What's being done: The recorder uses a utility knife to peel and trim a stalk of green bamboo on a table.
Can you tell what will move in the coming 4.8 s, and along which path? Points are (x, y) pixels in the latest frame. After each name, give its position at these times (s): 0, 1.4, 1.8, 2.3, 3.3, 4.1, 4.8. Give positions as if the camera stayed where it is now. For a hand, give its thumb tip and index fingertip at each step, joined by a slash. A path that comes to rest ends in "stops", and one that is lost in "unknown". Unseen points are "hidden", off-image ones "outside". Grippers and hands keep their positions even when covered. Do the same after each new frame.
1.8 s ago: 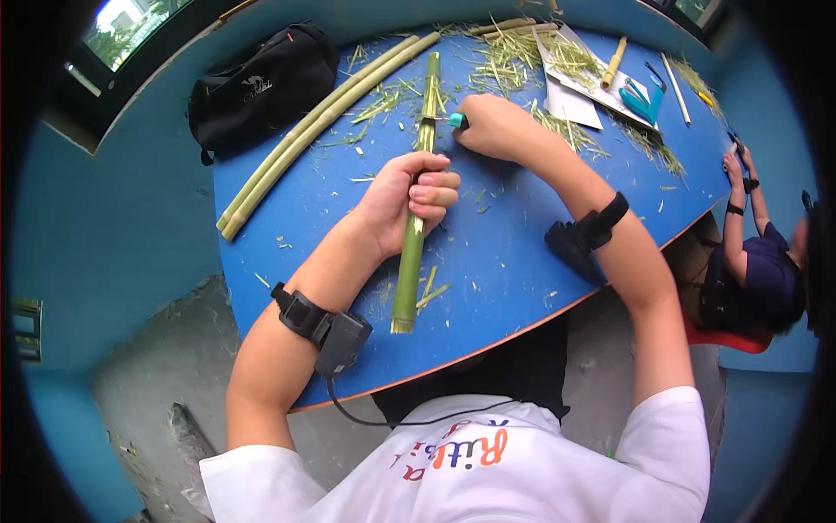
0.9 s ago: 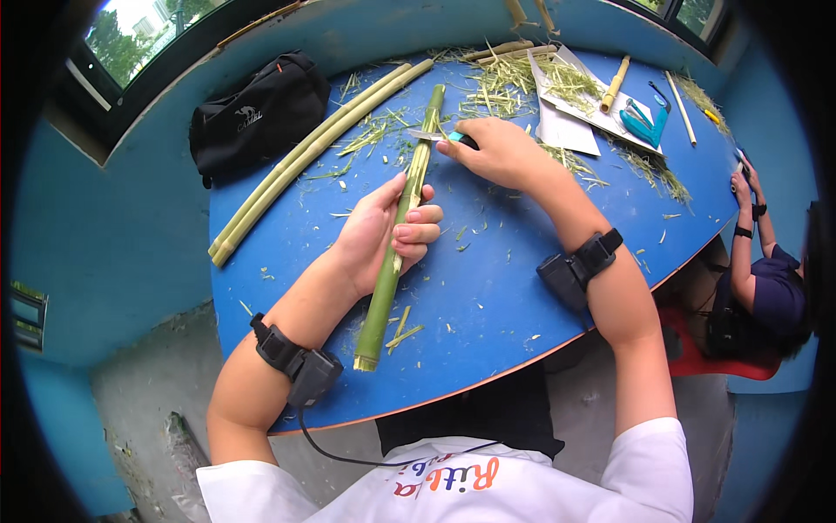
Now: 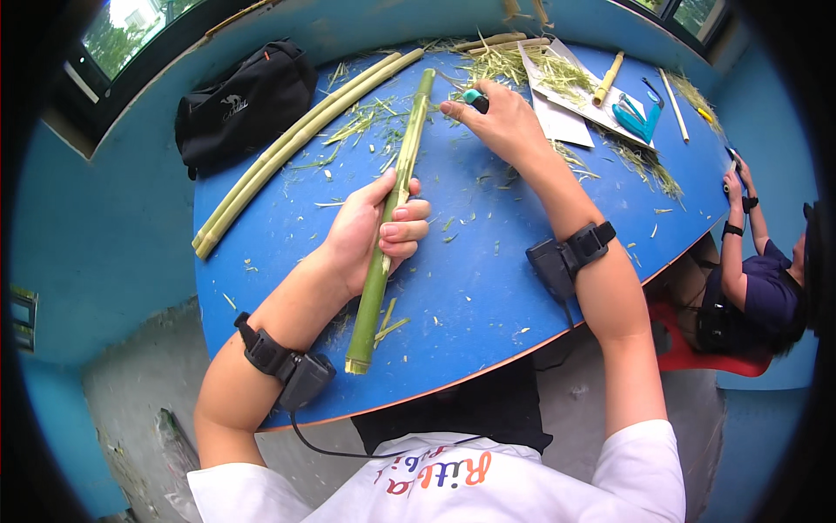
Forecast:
green bamboo stalk: (392, 222) (401, 225) (403, 227) (403, 229) hidden (401, 213) (421, 214)
teal and black utility knife: (477, 99) (493, 94) (476, 117) (460, 130) (471, 119) (456, 127) (463, 122)
left hand: (397, 173)/(417, 191) (414, 175)/(428, 201) (428, 178)/(433, 196) (425, 174)/(433, 191) unknown
right hand: (452, 106)/(479, 108) (484, 96)/(496, 98) (465, 129)/(483, 127) (471, 142)/(480, 142) (486, 130)/(494, 129) (471, 136)/(478, 134) (480, 132)/(488, 130)

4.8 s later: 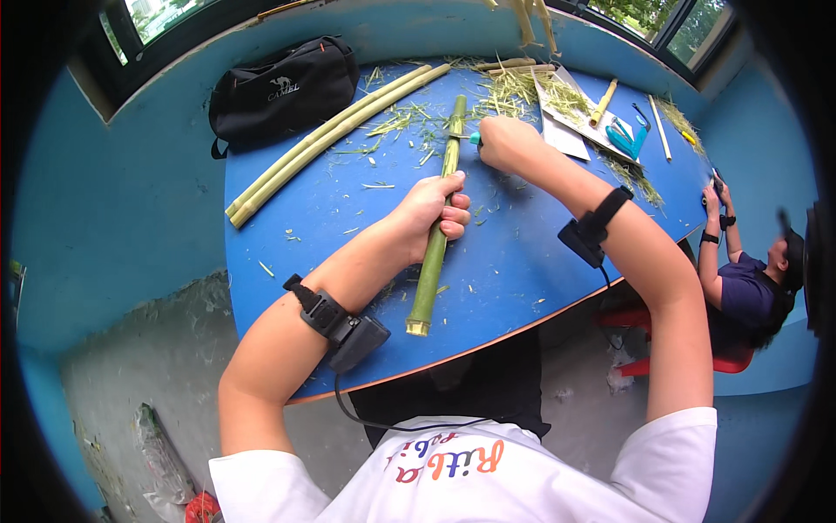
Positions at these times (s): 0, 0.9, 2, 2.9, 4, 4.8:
green bamboo stalk: (441, 214) (450, 222) (422, 213) (367, 193) (324, 194) (281, 218)
teal and black utility knife: (477, 139) (484, 123) (479, 128) (388, 133) (346, 179) (300, 215)
left hand: (465, 177)/(461, 189) (478, 184)/(469, 197) (436, 169)/(450, 185) (410, 115)/(400, 129) (365, 169)/(354, 181) (319, 206)/(312, 206)
right hand: (492, 149)/(497, 148) (497, 130)/(502, 130) (471, 137)/(483, 136) (396, 110)/(400, 100) (390, 138)/(384, 112) (365, 140)/(354, 122)

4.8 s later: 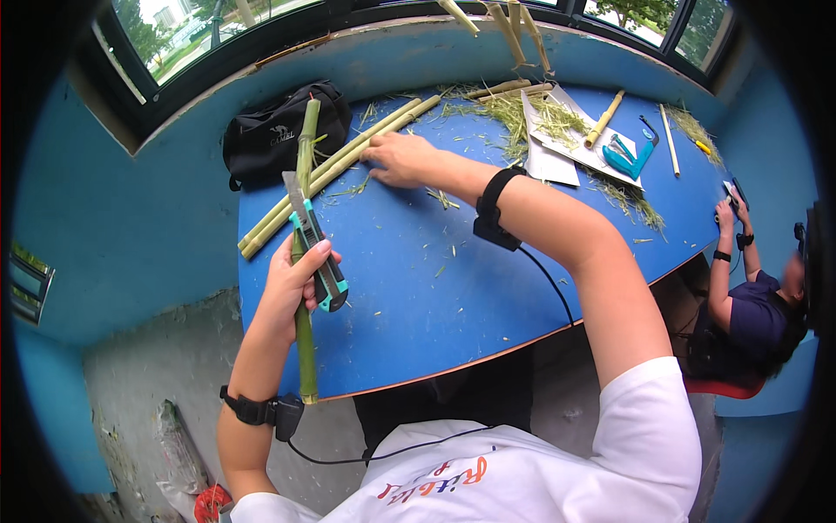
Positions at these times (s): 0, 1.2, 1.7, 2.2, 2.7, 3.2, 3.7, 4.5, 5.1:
green bamboo stalk: (300, 251) (300, 268) (366, 252) (397, 256) (390, 266) (399, 270) (399, 273) (395, 272) (400, 277)
teal and black utility knife: (316, 248) (314, 265) (381, 226) (412, 210) (425, 187) (423, 188) (435, 150) (441, 187) (444, 172)
left hand: (330, 242)/(328, 240) (324, 259)/(324, 257) (395, 216)/(396, 227) (397, 213)/(418, 227) (395, 233)/(411, 240) (400, 235)/(418, 243) (399, 236)/(419, 243) (402, 238)/(415, 245) (409, 243)/(420, 250)
right hand: (382, 174)/(372, 157) (367, 212)/(350, 188) (432, 175)/(430, 166) (436, 231)/(429, 213) (451, 192)/(440, 179) (436, 197)/(438, 180) (439, 167)/(445, 161) (445, 199)/(458, 187) (459, 179)/(461, 180)

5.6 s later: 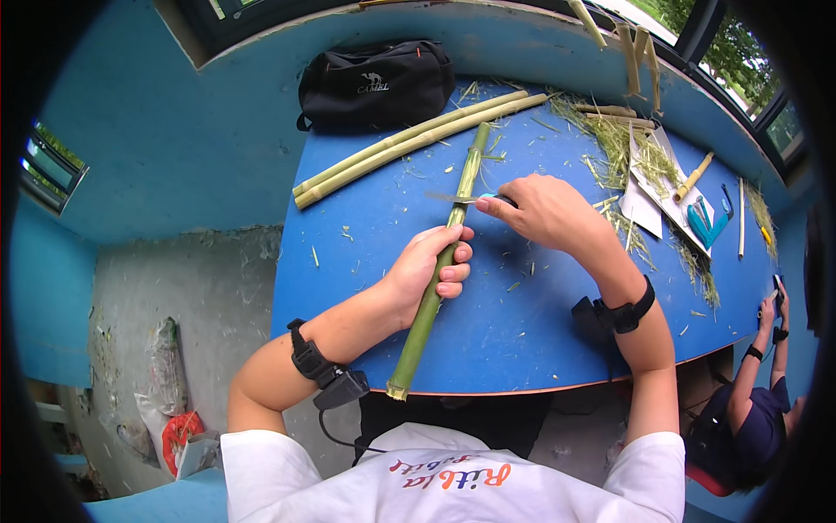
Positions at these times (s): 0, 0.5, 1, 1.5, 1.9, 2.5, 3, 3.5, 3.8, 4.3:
green bamboo stalk: (443, 260) (441, 257) (433, 255) (426, 244) (416, 244) (429, 252) (435, 252) (442, 252) (463, 246) (430, 246)
teal and black utility knife: (496, 200) (496, 186) (486, 198) (478, 178) (455, 205) (483, 187) (488, 190) (501, 175) (517, 187) (512, 185)
left hand: (462, 228)/(474, 239) (457, 225)/(469, 237) (450, 220)/(464, 233) (444, 221)/(450, 231) (429, 222)/(437, 231) (453, 228)/(455, 236) unknown
right hand: (485, 204)/(524, 217) (482, 190)/(522, 206) (475, 204)/(512, 217) (468, 189)/(502, 202) (444, 218)/(482, 226) (475, 194)/(507, 208) (476, 206)/(506, 214) (490, 179)/(521, 195) (507, 193)/(540, 206) (508, 189)/(534, 197)

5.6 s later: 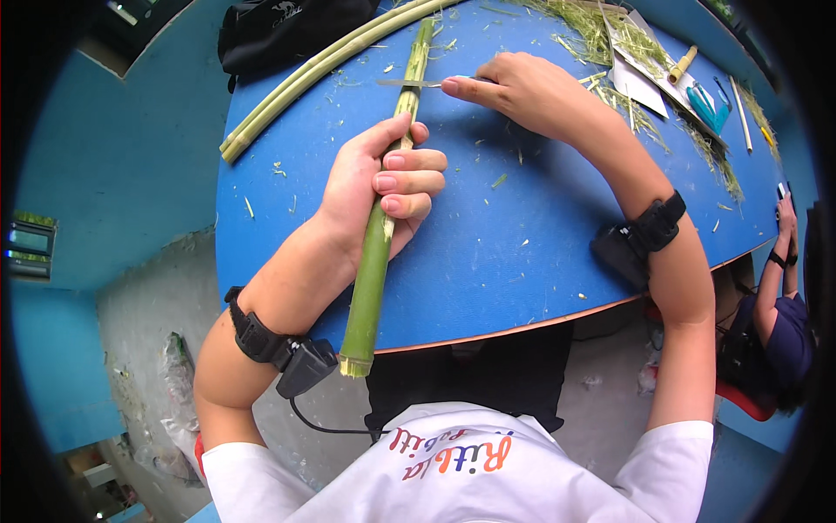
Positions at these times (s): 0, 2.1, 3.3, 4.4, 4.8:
green bamboo stalk: (387, 199) (403, 209) (422, 213) (409, 206) (410, 203)
teal and black utility knife: (468, 82) (477, 71) (501, 63) (479, 92) (483, 66)
left hand: (413, 120)/(421, 136) (434, 142)/(444, 161) (462, 144)/(455, 166) (427, 126)/(442, 149) (425, 128)/(437, 141)
right hand: (452, 87)/(510, 102) (457, 78)/(511, 93) (480, 69)/(540, 88) (460, 99)/(531, 111) (464, 75)/(517, 90)

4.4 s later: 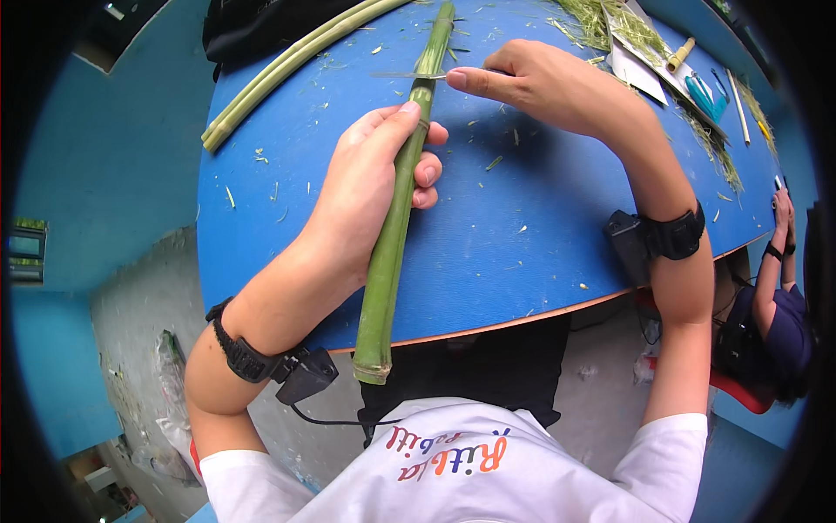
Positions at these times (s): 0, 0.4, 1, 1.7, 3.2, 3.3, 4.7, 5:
green bamboo stalk: (402, 192) (403, 189) (398, 188) (416, 178) (413, 144) (410, 142) (414, 161) (417, 156)
teal and black utility knife: (475, 75) (480, 49) (477, 71) (478, 84) (470, 77) (466, 80) (479, 71) (473, 80)
left hand: (421, 108)/(438, 132) (419, 109)/(431, 124) (414, 107)/(428, 124) (430, 120)/(438, 132) (424, 115)/(427, 121) (422, 114)/(425, 120) (426, 124)/(430, 128) (430, 113)/(437, 119)
right hand: (456, 81)/(530, 95) (460, 57)/(515, 74) (457, 77)/(534, 93) (471, 91)/(528, 107) (457, 81)/(493, 98) (454, 86)/(488, 101) (464, 75)/(500, 93) (457, 87)/(494, 102)

